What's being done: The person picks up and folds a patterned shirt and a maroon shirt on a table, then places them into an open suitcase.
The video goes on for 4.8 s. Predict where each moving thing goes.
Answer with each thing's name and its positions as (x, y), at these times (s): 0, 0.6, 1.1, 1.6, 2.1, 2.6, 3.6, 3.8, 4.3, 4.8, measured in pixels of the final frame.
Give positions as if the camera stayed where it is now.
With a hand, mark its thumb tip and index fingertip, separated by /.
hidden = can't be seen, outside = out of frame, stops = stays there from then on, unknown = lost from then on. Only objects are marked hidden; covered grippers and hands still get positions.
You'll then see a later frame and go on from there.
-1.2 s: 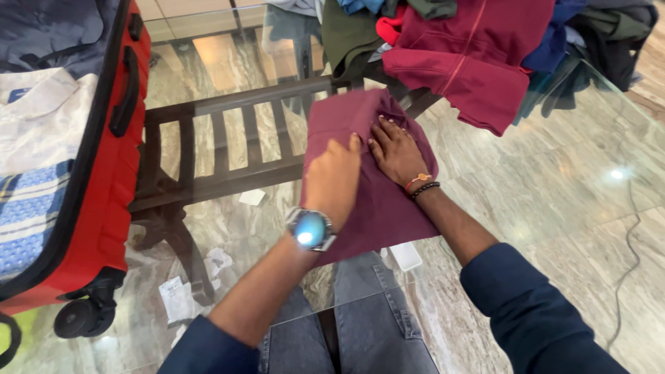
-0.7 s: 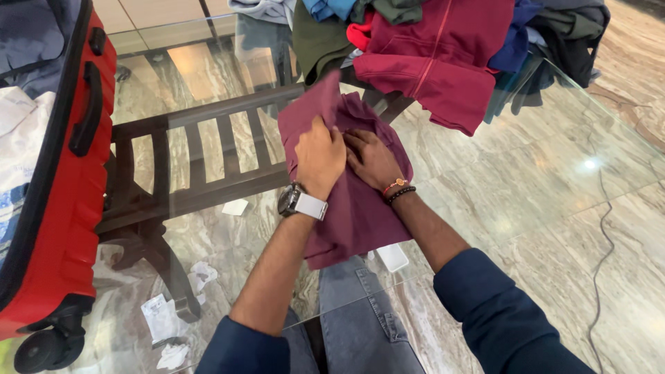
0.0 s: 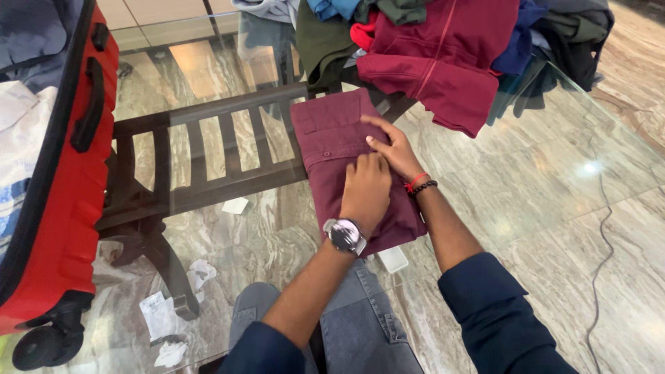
maroon button-up shirt: (355, 172) (356, 174) (357, 174) (347, 176) (243, 117) (269, 210) (262, 216) (244, 217) (29, 144) outside
left hand: (381, 185)/(378, 157) (332, 160)/(305, 140) (334, 160)/(302, 141) (322, 144)/(317, 144) (265, 144)/(270, 128) (260, 222)/(257, 215) (206, 229)/(191, 192) (167, 232)/(173, 189) outside outside
right hand: (369, 139)/(364, 120) (369, 137)/(356, 126) (338, 165)/(337, 134) (340, 161)/(341, 129) (365, 130)/(318, 142) (329, 177)/(330, 137) (327, 192)/(318, 164) (321, 204)/(310, 166) (186, 119)/(160, 66) (58, 136)/(36, 97)

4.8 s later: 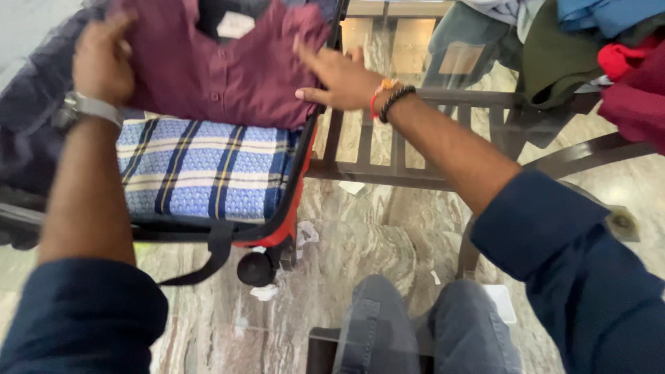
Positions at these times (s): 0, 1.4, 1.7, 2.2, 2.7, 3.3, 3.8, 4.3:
maroon button-up shirt: (220, 68) (233, 82) (233, 88) (230, 87) (223, 78) (267, 77) stops
left hand: (117, 47)/(132, 26) (256, 64)/(239, 29) (243, 80)/(249, 60) (247, 70)/(227, 25) (290, 99)/(296, 80) (434, 168)/(442, 143) (432, 168)/(432, 148) (433, 171)/(430, 150)
right hand: (301, 95)/(296, 56) (306, 142)/(252, 76) (303, 147)/(248, 79) (275, 151)/(284, 139) (456, 179)/(454, 161) (597, 162)/(616, 136) (583, 115)/(606, 86) (630, 10)/(630, 9)

